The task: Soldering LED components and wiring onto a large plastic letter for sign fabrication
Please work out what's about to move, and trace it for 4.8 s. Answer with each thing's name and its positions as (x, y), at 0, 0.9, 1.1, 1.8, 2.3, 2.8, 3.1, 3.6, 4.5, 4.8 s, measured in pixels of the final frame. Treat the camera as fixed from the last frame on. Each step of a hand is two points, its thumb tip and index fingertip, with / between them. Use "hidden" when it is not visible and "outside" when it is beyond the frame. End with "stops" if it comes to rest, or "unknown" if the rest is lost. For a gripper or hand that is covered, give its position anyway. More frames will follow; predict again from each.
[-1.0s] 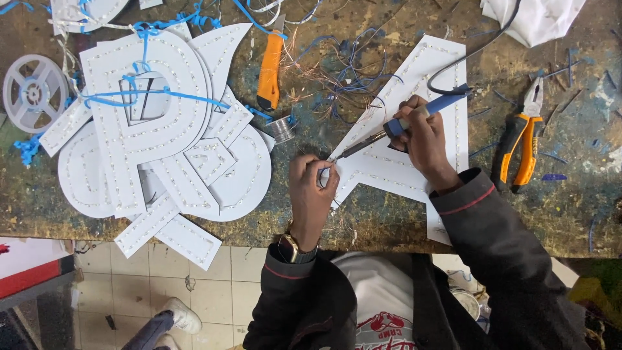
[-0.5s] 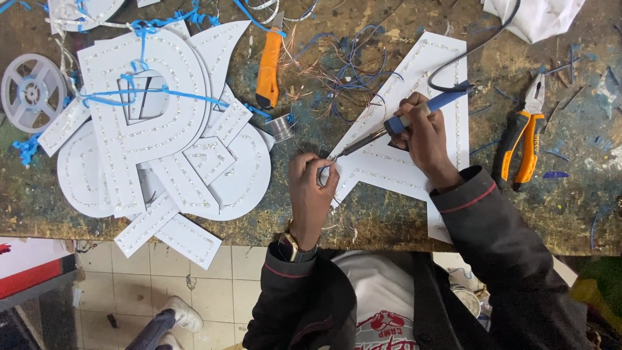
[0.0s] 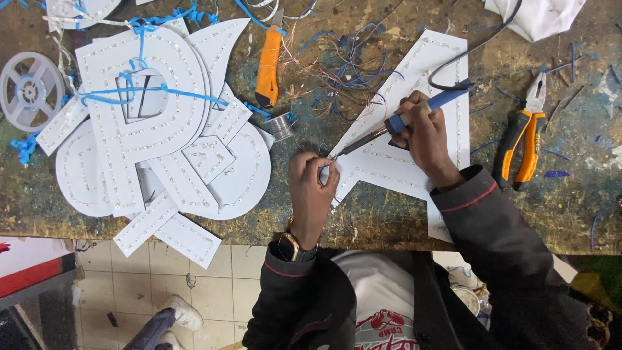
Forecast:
blue-handled soldering iron: (397, 123) (425, 109) (433, 104) (438, 102) (435, 103) (401, 125) (399, 125) (398, 125) (414, 113) (417, 113)
left hand: (330, 166)/(329, 166) (312, 168)/(315, 163) (315, 158)/(310, 155) (323, 158)/(324, 147) (326, 166)/(320, 145) (326, 168)/(324, 160) (332, 171)/(328, 164) (332, 169)/(328, 164) (333, 172)/(329, 157) (339, 173)/(326, 149)
right hand: (405, 105)/(401, 114) (441, 86)/(434, 98) (453, 85)/(445, 94) (459, 84)/(450, 91) (456, 85)/(447, 93) (406, 108)/(402, 117) (405, 111)/(401, 119) (404, 110)/(400, 118) (428, 97)/(418, 105) (431, 96)/(422, 104)

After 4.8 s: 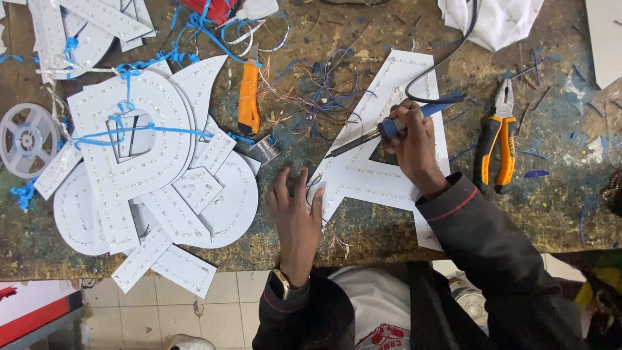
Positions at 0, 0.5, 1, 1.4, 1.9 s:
blue-handled soldering iron: (390, 127) (410, 115) (464, 95) (483, 85) (479, 87)
white plastic letter A with LEDs: (377, 176) (377, 176) (385, 181) (378, 184) (367, 189)
left hand: (321, 191)/(307, 170) (273, 190)/(269, 186) (347, 214)/(312, 173) (345, 219)/(309, 176) (326, 216)/(296, 173)
right hand: (400, 111)/(394, 119) (425, 97)/(417, 106) (485, 75)/(473, 82) (504, 68)/(497, 77) (499, 69)/(493, 74)

